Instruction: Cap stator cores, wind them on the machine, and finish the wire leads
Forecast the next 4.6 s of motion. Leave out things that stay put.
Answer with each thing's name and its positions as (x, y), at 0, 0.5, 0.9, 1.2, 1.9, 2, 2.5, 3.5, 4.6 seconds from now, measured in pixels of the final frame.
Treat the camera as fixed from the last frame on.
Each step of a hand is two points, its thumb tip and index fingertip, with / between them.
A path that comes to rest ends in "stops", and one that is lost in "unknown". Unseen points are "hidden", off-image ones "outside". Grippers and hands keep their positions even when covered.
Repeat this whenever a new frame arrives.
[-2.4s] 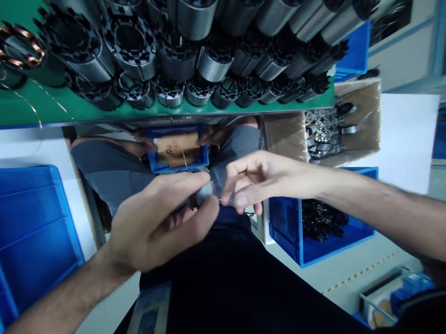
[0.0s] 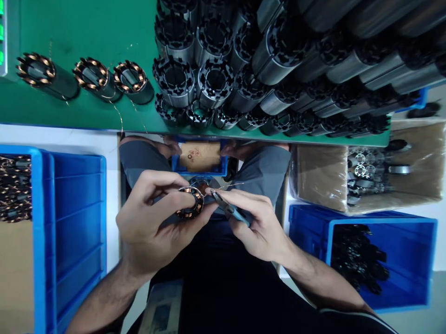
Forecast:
copper-wound stator: (190, 201) (190, 177) (199, 174) (203, 177) outside outside hidden hidden hidden
blue-handled wire cutters: (229, 206) (227, 190) (229, 186) (229, 185) (213, 178) (212, 178) (217, 189) (219, 200) (217, 188)
copper-wound stator: (47, 76) (47, 76) (47, 76) (47, 76) (47, 76) (47, 76) (47, 76) (172, 192) (189, 174)
left hand: (208, 197)/(197, 201) (192, 169)/(192, 180) (204, 161)/(205, 176) (209, 167)/(205, 182) outside outside outside (198, 190)/(181, 197) (201, 170)/(192, 176)
right hand: (230, 217)/(199, 192) (223, 192)/(208, 170) (225, 187)/(210, 165) (221, 189)/(211, 162) unknown

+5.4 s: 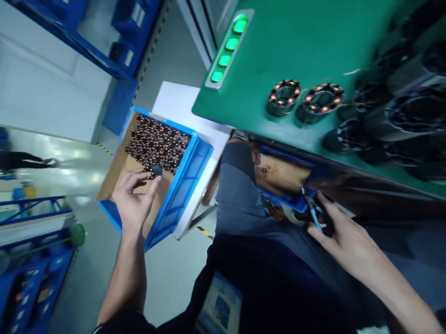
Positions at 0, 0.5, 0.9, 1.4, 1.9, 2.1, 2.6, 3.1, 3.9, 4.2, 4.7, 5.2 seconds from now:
blue-handled wire cutters: (326, 220) (314, 212) (310, 219) (356, 259) (371, 264) (372, 268) (366, 250) (374, 254) (301, 213) (298, 217) (306, 233) (374, 272)
copper-wound stator: (283, 97) (283, 97) (283, 97) (260, 159) (327, 228) (329, 230) (354, 214) (356, 220) (159, 180) hidden hidden hidden
copper-wound stator: (321, 102) (321, 102) (321, 102) (321, 102) (321, 102) (321, 102) (321, 102) (321, 102) (321, 102) (321, 102) (321, 102) (327, 217)
left hand: (163, 177)/(155, 176) (163, 174)/(152, 168) (285, 112)/(282, 95) (289, 168)/(269, 164) (363, 243)/(326, 237) (371, 251)/(327, 241) (372, 222)/(355, 218) (371, 231)/(354, 223) (160, 185)/(159, 184) (167, 182)/(167, 179) (308, 122)/(304, 107) (344, 233)/(331, 228)

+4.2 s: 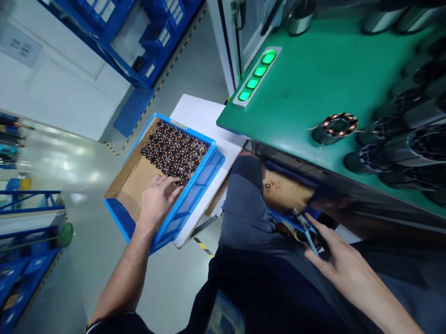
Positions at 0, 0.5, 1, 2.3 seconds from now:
blue-handled wire cutters: (309, 234) (319, 250) (400, 293) (396, 281)
copper-wound stator: (335, 128) (335, 128) (352, 230) (383, 240)
left hand: (180, 186)/(179, 183) (333, 142)/(328, 128) (372, 248)/(360, 242) (394, 246)/(387, 248)
right hand: (304, 241)/(301, 215) (313, 261)/(299, 226) (374, 293)/(360, 241) (365, 271)/(375, 235)

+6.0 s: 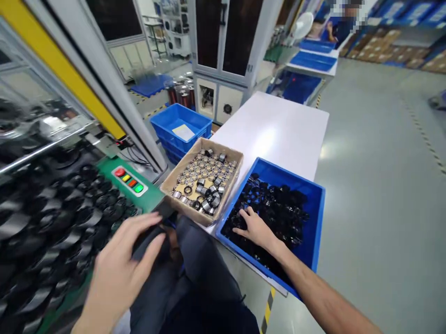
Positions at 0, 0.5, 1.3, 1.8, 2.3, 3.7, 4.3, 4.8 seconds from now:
bunch of black plastic end caps: hidden hidden (249, 210) (254, 207) (247, 209) (236, 196) (242, 197) (241, 195)
steel stator core: hidden hidden (208, 188) (215, 191) (223, 196) (222, 192) (217, 196) (216, 193)
right hand: (233, 229)/(234, 216) (237, 231)/(231, 217) (237, 211)/(239, 205) (242, 208)/(243, 199) (231, 210)/(235, 201) (221, 200)/(223, 187) (225, 200)/(232, 195) (226, 199)/(229, 186)

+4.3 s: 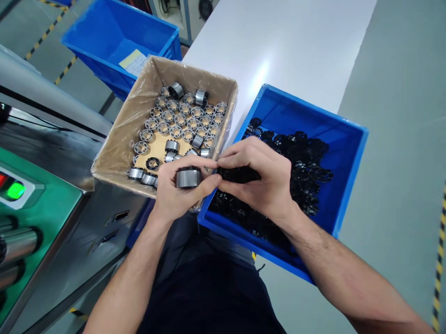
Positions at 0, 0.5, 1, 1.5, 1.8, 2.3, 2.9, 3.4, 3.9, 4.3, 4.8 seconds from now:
bunch of black plastic end caps: (237, 173) (234, 171) (234, 171) (232, 175) (250, 160) (240, 175) (240, 169) (240, 167) (235, 171) (234, 173) (245, 168)
steel stator core: (187, 177) (185, 173) (202, 164) (202, 168) (171, 160) hidden hidden hidden hidden hidden hidden
steel stator core: hidden hidden hidden hidden hidden hidden (188, 179) (192, 167) (202, 171) (203, 172) (206, 185)
left hand: (232, 181)/(219, 168) (223, 171)/(209, 163) (197, 149)/(211, 155) (217, 170)/(223, 151) (186, 161)/(181, 154) (234, 184)/(223, 164) (214, 174)/(206, 178) (180, 131)/(206, 157) (203, 154)/(208, 158) (207, 154)/(213, 160) (239, 184)/(220, 189)
right hand: (204, 185)/(215, 173) (205, 181)/(207, 157) (196, 184)/(210, 154) (194, 188)/(205, 169) (241, 128)/(236, 138) (221, 145)/(215, 143) (208, 181)/(214, 170) (202, 182)/(212, 155) (198, 187)/(206, 162) (199, 195)/(207, 167) (227, 155)/(223, 155)

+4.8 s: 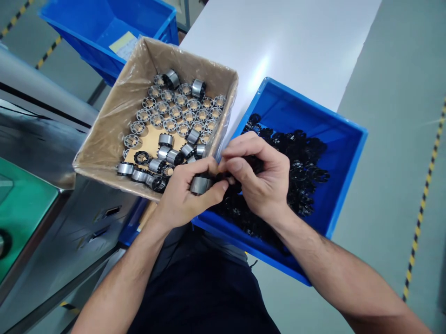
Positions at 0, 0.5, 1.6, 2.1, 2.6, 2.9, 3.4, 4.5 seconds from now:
bunch of black plastic end caps: (244, 168) (237, 165) (236, 155) (215, 157) (212, 172) (218, 156) (237, 177) (227, 177)
steel stator core: (201, 184) (189, 155) (167, 168) hidden hidden hidden hidden hidden
pair of steel stator cores: hidden hidden hidden hidden (139, 126) (183, 151) hidden (196, 184)
left hand: (235, 184)/(215, 188) (193, 143)/(200, 139) (180, 167)/(175, 162) (125, 136)/(135, 132) (140, 128)/(137, 126) (188, 149)/(191, 138) unknown
right hand: (224, 153)/(220, 152) (207, 167)/(209, 149) (230, 142)/(229, 140) (205, 158)/(199, 144) (207, 193)/(200, 155) (207, 175)/(211, 146) (192, 183)/(199, 155) (230, 172)/(212, 145)

